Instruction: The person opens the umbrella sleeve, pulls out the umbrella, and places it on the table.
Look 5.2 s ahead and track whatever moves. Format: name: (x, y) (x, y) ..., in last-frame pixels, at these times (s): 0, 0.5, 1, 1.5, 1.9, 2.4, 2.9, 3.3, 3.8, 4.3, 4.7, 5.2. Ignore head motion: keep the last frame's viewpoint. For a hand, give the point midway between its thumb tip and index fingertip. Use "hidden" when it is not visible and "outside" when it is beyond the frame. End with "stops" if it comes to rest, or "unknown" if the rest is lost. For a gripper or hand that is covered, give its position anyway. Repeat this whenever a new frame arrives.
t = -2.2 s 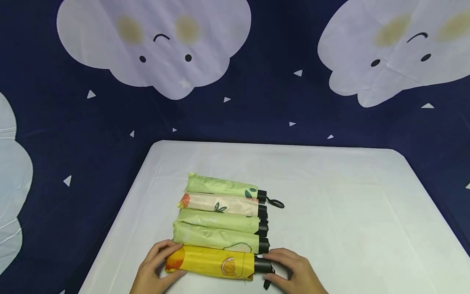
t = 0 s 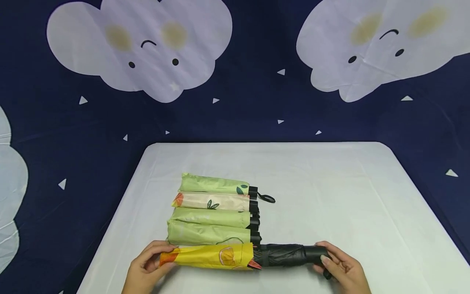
yellow orange-print umbrella sleeve: (208, 256) (201, 260) (198, 261) (201, 261) (214, 267) stops
black and pink folded umbrella: (283, 256) (330, 259) (342, 265) (340, 266) (336, 264) stops
green avocado-print umbrella sleeve: (209, 234) (209, 234) (209, 234) (209, 234) (209, 234) (209, 235) (209, 235) (209, 235) (218, 231) (245, 238) (244, 240) (231, 233)
black and yellow folded umbrella: (256, 237) (256, 237) (256, 237) (256, 237) (256, 237) (255, 238) (254, 238) (255, 239) (279, 234) (306, 243) (306, 243) (300, 237)
left hand: (174, 257) (167, 257) (168, 260) (173, 261) (162, 231) (178, 230) (177, 231) (175, 229) (175, 225) (209, 229) (211, 234) (198, 229)
right hand: (322, 252) (389, 262) (394, 266) (396, 263) (336, 229) (256, 238) (253, 238) (252, 239) (274, 234) (302, 241) (304, 240) (312, 233)

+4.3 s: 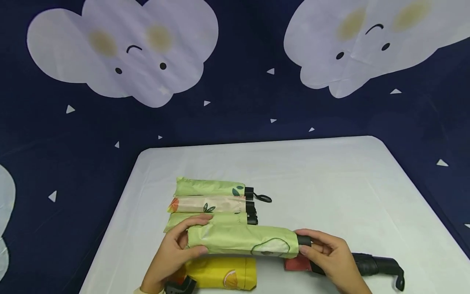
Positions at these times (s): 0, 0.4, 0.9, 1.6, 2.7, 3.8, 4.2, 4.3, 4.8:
green avocado-print umbrella sleeve: (242, 241) (242, 243) (229, 236) (210, 236) (206, 242) (219, 245) stops
black and yellow folded umbrella: (304, 242) (305, 241) (298, 235) (301, 234) (323, 232) (323, 241) stops
light green printed umbrella sleeve: (219, 219) (219, 219) (219, 219) (219, 219) (219, 219) (219, 219) (219, 219) (206, 223) (204, 222)
left hand: (206, 234) (208, 239) (194, 234) (175, 236) (177, 238) (173, 232) (168, 217) (171, 218) (178, 221)
right hand: (300, 240) (302, 239) (310, 230) (342, 229) (374, 228) (358, 228) (265, 217) (251, 219) (244, 223)

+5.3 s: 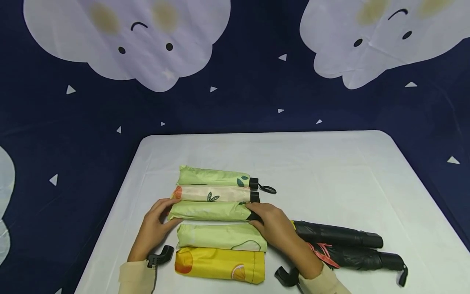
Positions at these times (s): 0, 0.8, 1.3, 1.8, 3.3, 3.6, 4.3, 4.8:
light green printed umbrella sleeve: (209, 212) (214, 207) (246, 206) (247, 207) (209, 207) (209, 209) (218, 217) (218, 217)
black and yellow folded umbrella: (254, 215) (272, 206) (312, 207) (315, 210) (318, 211) (324, 214) (332, 213) (332, 214)
left hand: (181, 211) (179, 206) (214, 203) (214, 204) (179, 205) (180, 207) (195, 213) (195, 214)
right hand: (248, 214) (266, 207) (303, 205) (311, 207) (361, 212) (370, 217) (373, 218) (367, 218)

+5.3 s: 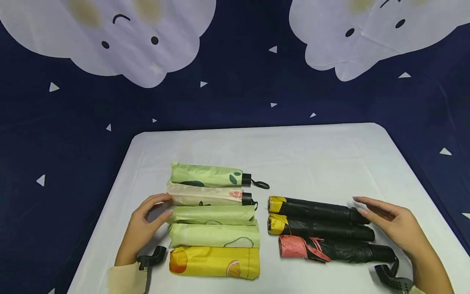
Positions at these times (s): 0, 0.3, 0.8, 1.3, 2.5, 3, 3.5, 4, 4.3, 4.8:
cream peach-print umbrella sleeve: (205, 195) (205, 195) (205, 196) (204, 196) (212, 188) (249, 190) (252, 192) (248, 191) (246, 191) (244, 190)
black and yellow folded umbrella: (248, 198) (248, 198) (248, 199) (249, 199) (265, 182) (307, 188) (313, 194) (312, 192) stops
left hand: (171, 205) (155, 191) (172, 188) (175, 194) (174, 191) (211, 191) (218, 194) (211, 194) (208, 195) (206, 195)
right hand: (359, 204) (338, 183) (247, 198) (246, 199) (266, 181) (301, 186) (307, 191) stops

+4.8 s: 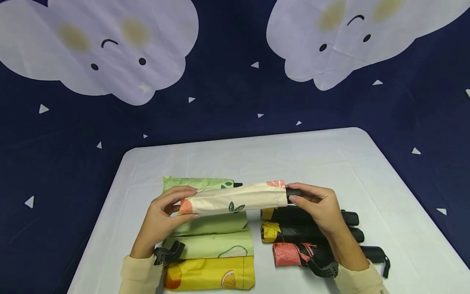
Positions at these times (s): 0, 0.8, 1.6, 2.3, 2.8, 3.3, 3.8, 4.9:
cream peach-print umbrella sleeve: (234, 198) (213, 202) (192, 200) (194, 203) (198, 205) stops
left hand: (196, 206) (173, 205) (155, 207) (165, 206) (170, 209) (165, 207) (157, 183) (173, 187)
right hand: (291, 194) (311, 190) (342, 187) (350, 186) (341, 190) (340, 186) (267, 170) (235, 189)

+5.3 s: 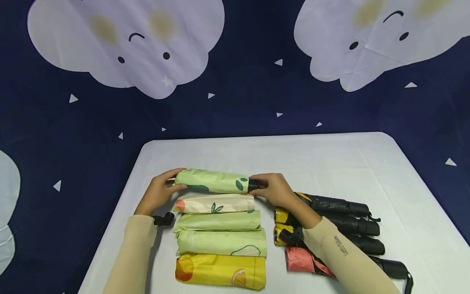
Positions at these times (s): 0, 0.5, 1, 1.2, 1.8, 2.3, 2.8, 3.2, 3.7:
green leaf-print umbrella sleeve: (212, 181) (222, 178) (239, 197) (239, 197) (232, 189) (224, 184) (221, 183) (210, 180) hidden
black and pink folded umbrella: (256, 185) (276, 176) (295, 198) (296, 197) (296, 193) (298, 185) (300, 183) (305, 179) hidden
left hand: (186, 177) (187, 177) (204, 193) (205, 193) (196, 187) (190, 183) (188, 180) (180, 180) unknown
right hand: (250, 185) (274, 177) (293, 198) (294, 197) (303, 188) (320, 182) (334, 179) (351, 177) unknown

